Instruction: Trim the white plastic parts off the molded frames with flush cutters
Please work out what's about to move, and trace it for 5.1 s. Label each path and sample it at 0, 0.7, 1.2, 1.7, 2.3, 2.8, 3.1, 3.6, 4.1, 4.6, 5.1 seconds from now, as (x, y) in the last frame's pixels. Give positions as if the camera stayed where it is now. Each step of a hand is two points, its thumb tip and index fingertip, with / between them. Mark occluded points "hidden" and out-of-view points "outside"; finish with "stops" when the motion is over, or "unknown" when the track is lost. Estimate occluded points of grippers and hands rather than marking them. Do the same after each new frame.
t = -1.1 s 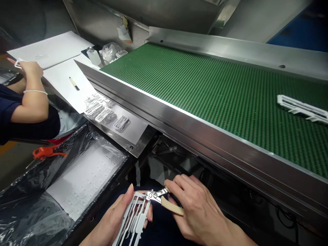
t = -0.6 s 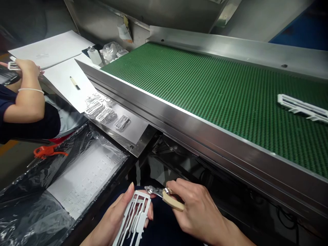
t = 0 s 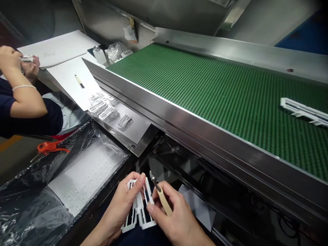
flush cutters with beige handles: (160, 193) (170, 184) (171, 183) (160, 192) (160, 186) (174, 184) (156, 203) (162, 200) (181, 186) (180, 186) (169, 194)
white slotted plastic frame: (146, 204) (150, 193) (153, 191) (143, 198) (143, 197) (143, 196) (141, 193) (144, 191) (161, 176) (161, 176) (151, 183)
white slotted plastic frame: (131, 206) (125, 201) (127, 200) (137, 204) (140, 200) (141, 198) (139, 195) (139, 191) (138, 190) (138, 188) (138, 186)
left hand: (145, 174)/(144, 188) (136, 175)/(139, 173) (132, 170)/(142, 169) (136, 170)/(146, 167) (135, 169)/(146, 171) (134, 169)/(144, 170) (132, 169)/(142, 170) (128, 168)/(138, 166) (129, 168)/(139, 164) (130, 167)/(139, 164) (131, 165)/(140, 162)
right hand: (150, 207)/(156, 202) (155, 195)/(162, 192) (157, 190)/(163, 189) (150, 197)/(153, 196) (146, 190)/(150, 186) (162, 184)/(164, 184) (143, 209)/(152, 191) (146, 204)/(156, 187) (163, 188)/(169, 183) (162, 187)/(169, 182) (152, 198)/(162, 181)

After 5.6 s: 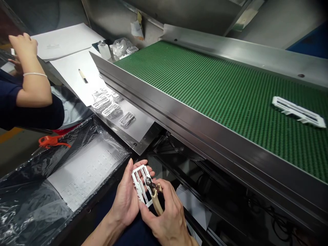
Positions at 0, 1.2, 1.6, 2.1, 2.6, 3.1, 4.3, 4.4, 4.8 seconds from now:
flush cutters with beige handles: (154, 195) hidden (171, 176) (168, 182) (159, 185) (161, 186) (164, 220) (163, 221) (168, 218)
white slotted plastic frame: (143, 186) hidden (129, 147) (118, 185) (138, 189) (127, 202) (134, 204) stops
white slotted plastic frame: (141, 187) hidden (127, 148) (116, 187) (136, 190) (126, 204) (134, 206) (135, 207) (134, 204)
white slotted plastic frame: (127, 119) (129, 114) (136, 139) (143, 199) (151, 205) (139, 206) (140, 231) (140, 233) (143, 232)
left hand: (136, 162)/(146, 161) (133, 118)/(130, 115) (139, 145)/(137, 137) (136, 177)/(140, 182) (155, 196)/(155, 201) (143, 197)/(145, 209) (146, 206)/(138, 216) (147, 206)/(138, 217) (153, 214)/(148, 212)

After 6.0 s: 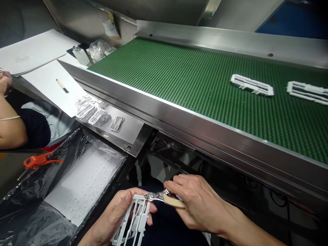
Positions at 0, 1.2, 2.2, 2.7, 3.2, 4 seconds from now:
flush cutters with beige handles: (164, 197) (159, 191) hidden hidden (147, 163) (155, 163)
white slotted plastic frame: (126, 221) (128, 218) hidden hidden (114, 196) (134, 184)
white slotted plastic frame: (122, 221) (124, 219) hidden hidden (111, 199) (131, 188)
white slotted plastic frame: (135, 221) (135, 216) hidden hidden (130, 182) (140, 181)
left hand: (135, 188)/(152, 199) (134, 182)/(149, 189) (127, 163)/(139, 165) (101, 135)/(104, 131) (107, 169)/(122, 168) (121, 166)/(128, 163)
right hand: (179, 200)/(173, 200) (175, 193)/(165, 188) unknown

